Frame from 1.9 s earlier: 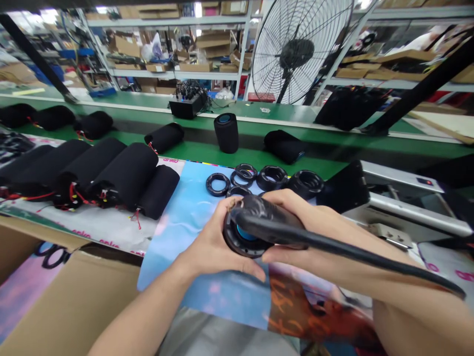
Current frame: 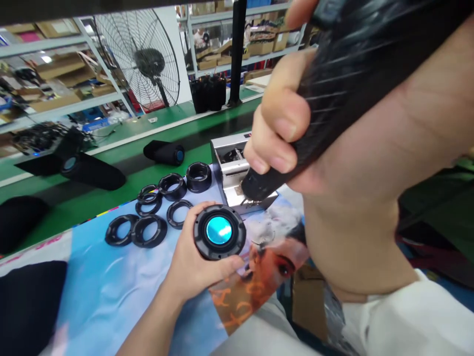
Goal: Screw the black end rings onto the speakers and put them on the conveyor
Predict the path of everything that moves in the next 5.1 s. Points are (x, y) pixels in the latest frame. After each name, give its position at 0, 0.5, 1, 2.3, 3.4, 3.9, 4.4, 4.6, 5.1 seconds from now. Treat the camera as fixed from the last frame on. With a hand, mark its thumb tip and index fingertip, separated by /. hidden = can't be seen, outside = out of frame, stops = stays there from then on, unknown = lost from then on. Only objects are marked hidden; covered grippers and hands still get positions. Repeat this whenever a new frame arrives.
black corded electric screwdriver: (348, 84) (346, 79) (344, 75) (278, 129) hidden hidden hidden hidden (292, 127)
left hand: (245, 256)/(213, 206) (243, 254)/(213, 206) (245, 257)/(212, 205) (244, 257)/(211, 204) (244, 275)/(214, 204) (250, 274)/(221, 218) (239, 259)/(215, 215) (245, 259)/(211, 203) (244, 259)/(210, 205)

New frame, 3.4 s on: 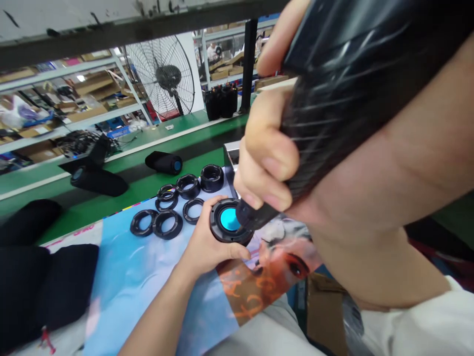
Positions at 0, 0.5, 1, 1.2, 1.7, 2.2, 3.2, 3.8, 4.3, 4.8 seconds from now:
black corded electric screwdriver: hidden hidden hidden (352, 69) (295, 130) (236, 87) hidden hidden hidden hidden
black cylindrical speaker: (231, 222) (228, 227) (228, 226) (231, 223) (231, 223) (236, 224) (82, 194) (112, 187) (114, 192) (114, 192)
black cylindrical speaker: (100, 181) (100, 181) (100, 181) (100, 181) (100, 181) (100, 181) (100, 181) (100, 181) (89, 201) (65, 249)
black plastic end ring: (231, 221) (228, 228) (229, 225) (231, 222) (232, 222) (233, 223) (89, 164) hidden hidden hidden
left hand: (255, 255)/(227, 200) (260, 253)/(234, 212) (250, 245)/(228, 209) (256, 244)/(225, 199) (255, 244)/(224, 200) (259, 250)/(230, 207) (120, 179)/(99, 178) (106, 170)/(92, 170) unknown

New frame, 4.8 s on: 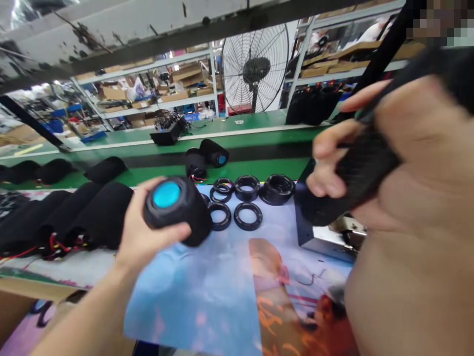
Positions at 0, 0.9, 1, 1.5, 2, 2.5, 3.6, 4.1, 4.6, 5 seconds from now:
black corded electric screwdriver: hidden hidden (270, 215) (255, 248) (247, 271) (262, 242) hidden outside outside outside
black cylindrical speaker: (178, 210) (231, 269) (229, 267) (235, 274) (233, 281) (234, 271) (281, 256) (311, 256) stops
black plastic end ring: (248, 216) (247, 210) (247, 210) (236, 262) (231, 275) (233, 271) (278, 254) (307, 255) stops
left hand: (193, 217)/(162, 179) (258, 330)/(223, 233) (251, 316)/(222, 230) (231, 318)/(249, 239) (250, 349)/(253, 241) (250, 353)/(237, 218) (304, 283)/(271, 220) (346, 290)/(297, 220) (332, 282)/(300, 222) (326, 280)/(299, 221)

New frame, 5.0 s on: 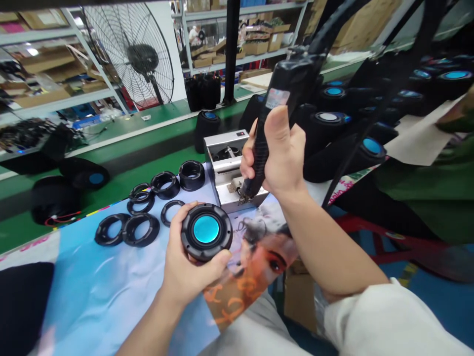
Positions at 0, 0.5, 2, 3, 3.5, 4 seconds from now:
black corded electric screwdriver: (273, 121) hidden (255, 74) hidden hidden (326, 78)
left hand: (225, 243)/(196, 206) (230, 248)/(196, 207) (232, 249)/(197, 208) stops

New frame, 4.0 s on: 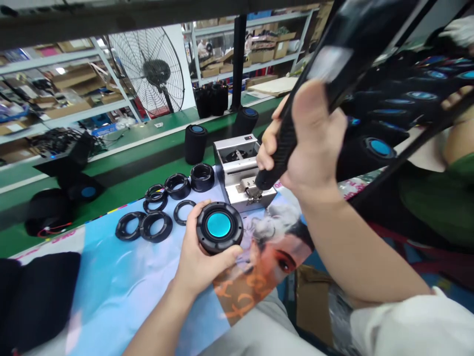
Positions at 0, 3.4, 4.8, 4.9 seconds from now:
black corded electric screwdriver: (318, 89) hidden (183, 207) (187, 206)
black cylindrical speaker: (219, 227) outside stops
black cylindrical speaker: (80, 188) (51, 190) (155, 291) (155, 291)
left hand: (243, 243)/(208, 204) (53, 169)/(46, 173) (190, 319)/(153, 250) (187, 319)/(153, 248)

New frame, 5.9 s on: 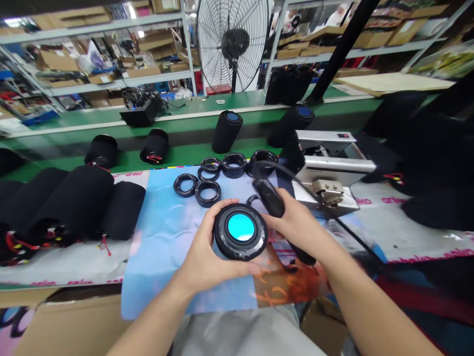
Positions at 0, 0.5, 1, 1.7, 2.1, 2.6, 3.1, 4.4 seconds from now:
black corded electric screwdriver: (276, 206) (283, 238) (286, 243) (259, 205) (285, 204) (302, 212) (294, 220) (277, 212)
black cylindrical speaker: (241, 231) (239, 232) (240, 235) (219, 232) (240, 226) (245, 227) (245, 227) (244, 231)
black plastic end ring: (257, 206) (257, 206) (257, 206) (255, 208) (249, 215) (250, 222) (247, 225) (244, 230)
left hand: (264, 274)/(232, 202) (255, 265)/(227, 204) (260, 275)/(229, 203) (238, 263)/(212, 202) (258, 263)/(218, 186) (262, 266)/(235, 199) (263, 268)/(227, 193) (264, 276)/(242, 196)
right hand: (257, 214)/(261, 200) (241, 255)/(249, 212) (258, 259)/(252, 211) (258, 217)/(256, 198) (257, 234)/(257, 190) (265, 245)/(269, 192) (254, 242)/(265, 197) (268, 245)/(241, 206)

